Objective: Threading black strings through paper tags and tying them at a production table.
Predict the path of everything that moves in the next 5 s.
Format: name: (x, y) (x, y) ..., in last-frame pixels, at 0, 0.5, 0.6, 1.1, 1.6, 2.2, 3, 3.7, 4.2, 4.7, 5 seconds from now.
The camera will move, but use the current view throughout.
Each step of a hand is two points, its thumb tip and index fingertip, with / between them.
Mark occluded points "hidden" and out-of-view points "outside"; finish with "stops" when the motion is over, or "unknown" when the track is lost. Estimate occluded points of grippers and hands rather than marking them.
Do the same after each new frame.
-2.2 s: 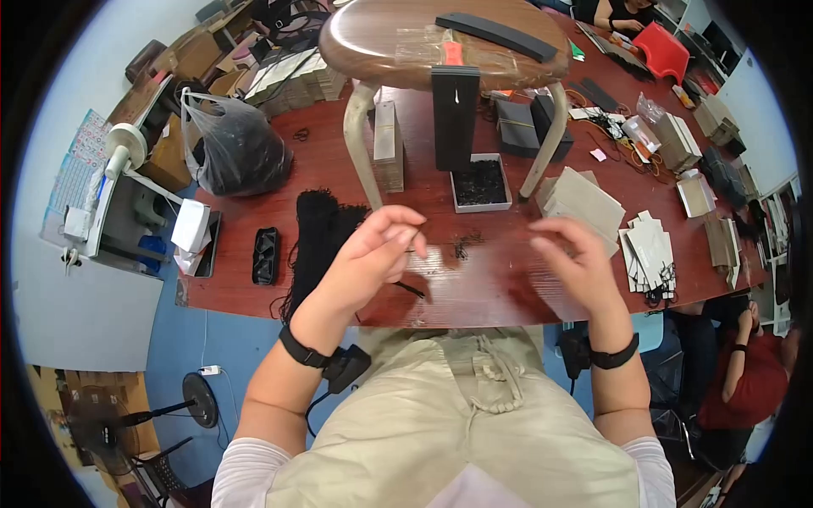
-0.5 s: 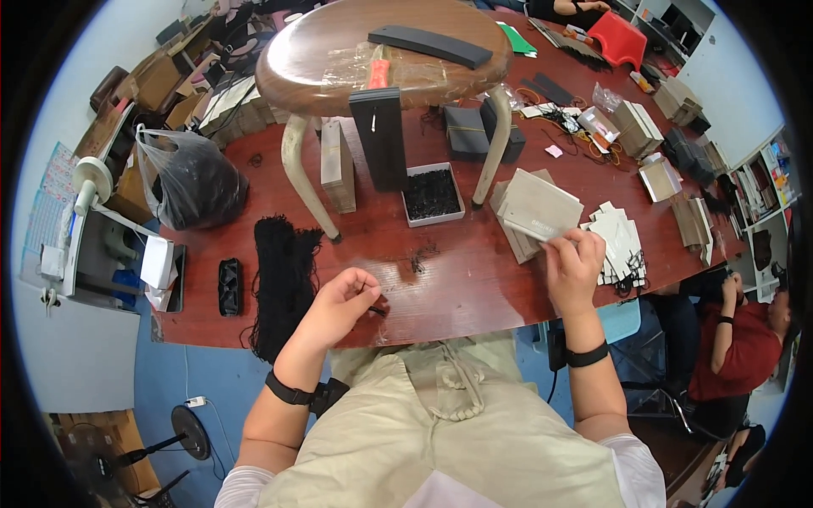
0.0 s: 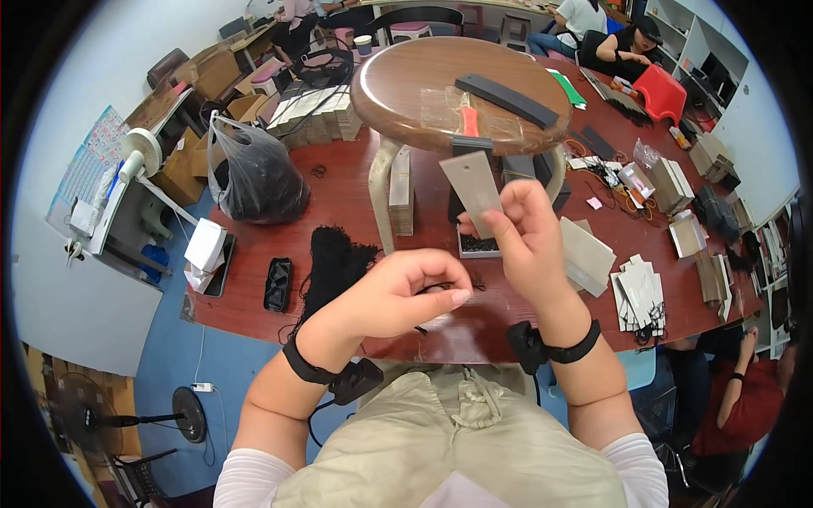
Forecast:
grey paper tag: (474, 190) (472, 210) (470, 202) (476, 198) (481, 190) (496, 201) (498, 202) (441, 261) (411, 277) (455, 300) (438, 304)
black string: (460, 284) (473, 197) (471, 190) (473, 178) (446, 195) (460, 198) (459, 202) (451, 233) (512, 246) (472, 268) (469, 259)
left hand: (462, 298)/(464, 297) (441, 185)/(462, 173) (430, 179)/(449, 165) (431, 174)/(452, 158) (449, 224)/(438, 186) (443, 233)/(443, 229) (431, 222)/(442, 230) (426, 252)/(436, 253) (403, 262)/(407, 254) (436, 271)/(445, 265) (456, 304)/(463, 275)
right hand: (488, 210)/(498, 204) (479, 223)/(488, 219) (479, 221)/(488, 216) (483, 218)/(490, 213) (453, 212)/(495, 188) (486, 244)/(499, 221) (493, 226)/(492, 197) (507, 173)/(495, 187) (520, 251)/(486, 228) (469, 271)/(450, 249) (463, 266)/(453, 264)

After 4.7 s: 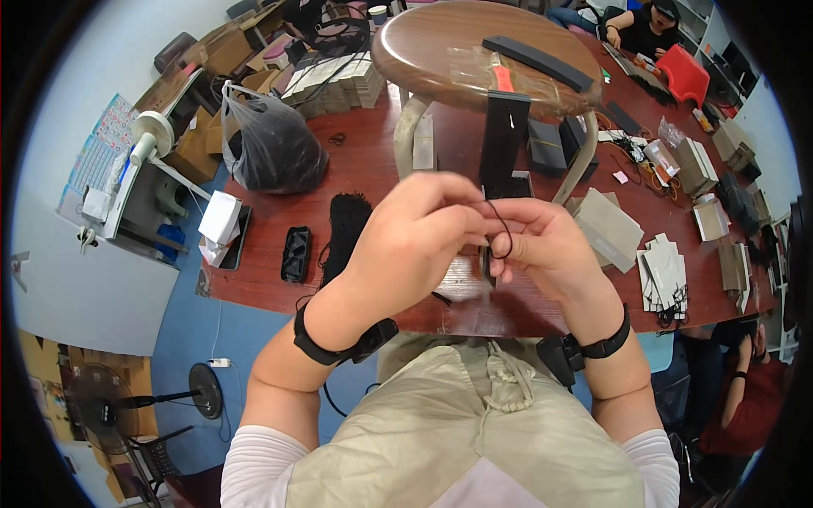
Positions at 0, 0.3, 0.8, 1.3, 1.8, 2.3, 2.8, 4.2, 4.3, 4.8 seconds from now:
grey paper tag: (486, 264) (467, 270) (464, 284) (471, 284) (496, 294) (661, 267) (661, 267) hidden hidden hidden
black string: (503, 231) (499, 223) (489, 267) (486, 285) (509, 300) (669, 312) hidden hidden hidden hidden
black string: hidden hidden hidden hidden hidden (427, 286) (448, 287) (474, 267) (473, 255) (463, 259)
left hand: (466, 233)/(477, 226) (485, 269)/(493, 239) (473, 303)/(480, 263) (469, 295)/(482, 261) (482, 300)/(505, 275) (413, 278)/(411, 269) (445, 283)/(439, 276) (463, 273)/(460, 271) (428, 266)/(426, 272) (446, 261)/(455, 263)
right hand: (502, 234)/(481, 210) (493, 229)/(483, 227) (514, 246)/(504, 243) (491, 291)/(509, 303) (518, 297)/(519, 299) (688, 300)/(683, 302) (521, 286)/(523, 277) (497, 262)/(497, 259) (537, 241)/(535, 239) (511, 258)/(506, 248)

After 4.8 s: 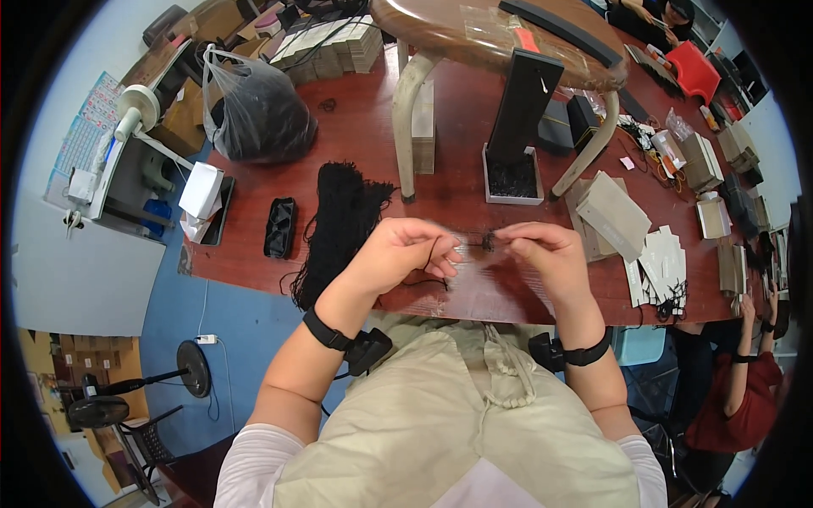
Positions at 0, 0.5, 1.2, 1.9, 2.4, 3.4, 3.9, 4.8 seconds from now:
black string: (464, 241) (481, 253) (495, 233) (472, 239) (462, 234) (473, 248) (482, 247) (482, 239)
left hand: (445, 242)/(455, 245) (468, 242)/(468, 261) (475, 240)/(478, 227) (473, 242)/(472, 245) (459, 235)/(458, 238) (471, 247)/(472, 249) (473, 250)/(477, 253) (467, 239)/(471, 244)
right hand: (516, 243)/(511, 231) (492, 242)/(479, 239) (493, 243)/(479, 242) (495, 231)/(491, 229) (498, 246)/(507, 240) (503, 244)/(497, 236) (502, 249)/(506, 245) (488, 251)/(493, 244)

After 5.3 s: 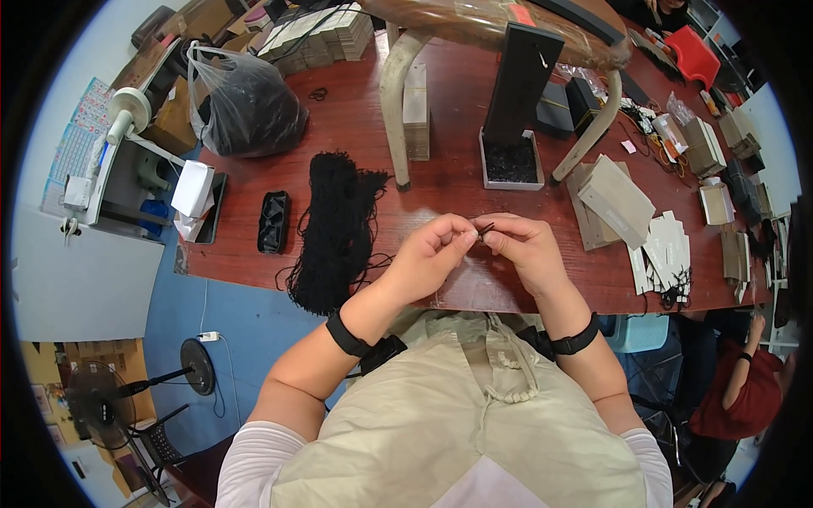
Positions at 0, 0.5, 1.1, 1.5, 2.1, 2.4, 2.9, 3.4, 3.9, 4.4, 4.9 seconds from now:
black string: (483, 232) (486, 236) (473, 258) (500, 217) (492, 213) (493, 217) (499, 212) (493, 214) (482, 238) (481, 241) (482, 245)
small black plastic string fastener: hidden hidden hidden hidden (481, 224) (480, 229) (485, 227) (483, 227) (481, 238) (480, 241) (482, 245)
left hand: (472, 238)/(476, 239) (475, 245)/(478, 248) (481, 251)/(478, 242) (480, 228)/(482, 227) (469, 225)/(474, 218) (470, 236)/(475, 233) (471, 229)/(476, 226) (472, 230)/(478, 230) (469, 241)/(472, 242) (467, 247)/(470, 247) (473, 241)/(473, 254)
right hand: (486, 237)/(479, 227) (491, 233)/(480, 230) (478, 261)/(478, 256) (490, 232)/(493, 227) (493, 221)/(502, 220) (490, 229)/(502, 225) (496, 230)/(506, 227) (501, 226)/(504, 215) (498, 245)/(489, 237) stops

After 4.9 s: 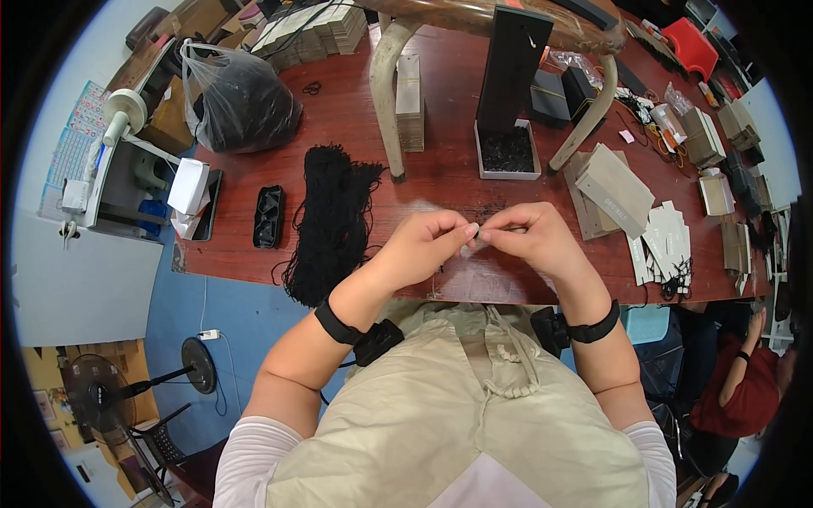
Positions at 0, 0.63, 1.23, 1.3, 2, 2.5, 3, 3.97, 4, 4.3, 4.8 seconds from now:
grey paper tag: hidden hidden hidden (626, 203) (574, 40) (546, 43) (549, 51) (570, 70) (574, 70) (556, 64) (447, 149)
black string: (478, 235) (481, 249) (475, 236) (477, 232) (486, 236) hidden (504, 51) (496, 64) (497, 66) (469, 90) (505, 39)
black paper tag: hidden hidden hidden hidden hidden hidden (486, 88) (482, 142) (491, 142) (486, 95) hidden
left hand: (468, 231)/(469, 245) (466, 235)/(470, 220) (464, 241)/(473, 259) (465, 240)/(477, 254) (476, 224)/(465, 252) (518, 55)/(512, 103) (459, 126)/(451, 145) (445, 142)/(438, 182) (445, 144)/(436, 184) (444, 157)/(423, 193) (450, 170)/(455, 195)
right hand: (489, 235)/(483, 232) (484, 260)/(483, 249) (606, 200)/(615, 181) (607, 202)/(617, 182) (554, 97)/(553, 89) (534, 84)/(535, 79) (502, 109)/(546, 77) (508, 156)/(501, 124) (505, 152)/(501, 125) (555, 135)/(557, 112) (521, 89)/(500, 79)

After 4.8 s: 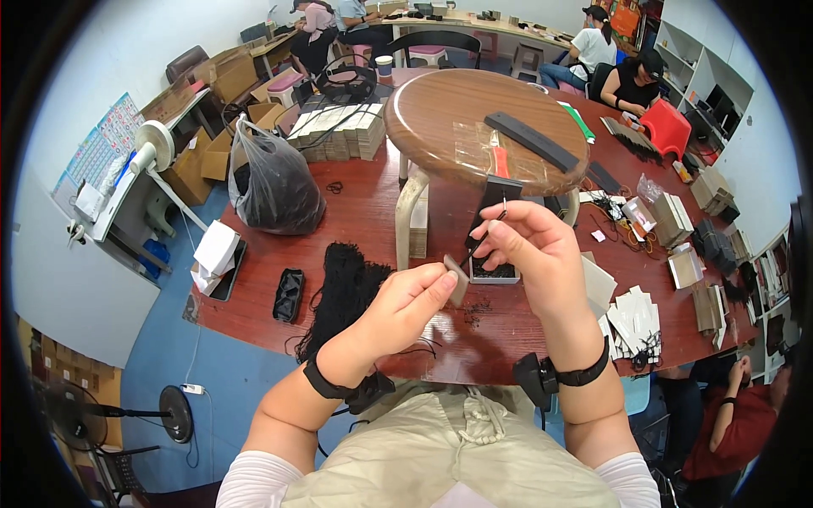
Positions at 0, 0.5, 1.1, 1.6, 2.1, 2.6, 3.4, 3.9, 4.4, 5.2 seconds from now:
grey paper tag: (455, 279) (444, 283) (464, 315) (475, 334) (462, 338) (460, 336) (654, 313) (637, 318) stops
black string: (480, 241) (492, 255) (502, 322) (490, 300) (475, 330) (473, 337) (646, 351) (637, 349) hidden hidden
black string: hidden hidden hidden hidden hidden hidden (425, 343) (465, 323) (437, 322) (462, 328)
left hand: (449, 280)/(450, 297) (443, 293)/(450, 300) (464, 319)/(468, 309) (471, 343)/(477, 298) (464, 353)/(469, 323) (456, 348)/(468, 323) (421, 337)/(416, 331) (461, 324)/(459, 318) (430, 331)/(425, 324) (462, 327)/(453, 319)
right hand: (497, 229)/(486, 220) (540, 230)/(525, 239) (506, 306)/(477, 273) (487, 298)/(480, 295) (491, 322)/(487, 324) (488, 347)/(499, 354) (664, 336)/(659, 337) (492, 340)/(490, 307) (463, 335)/(460, 321) (470, 335)/(465, 319)

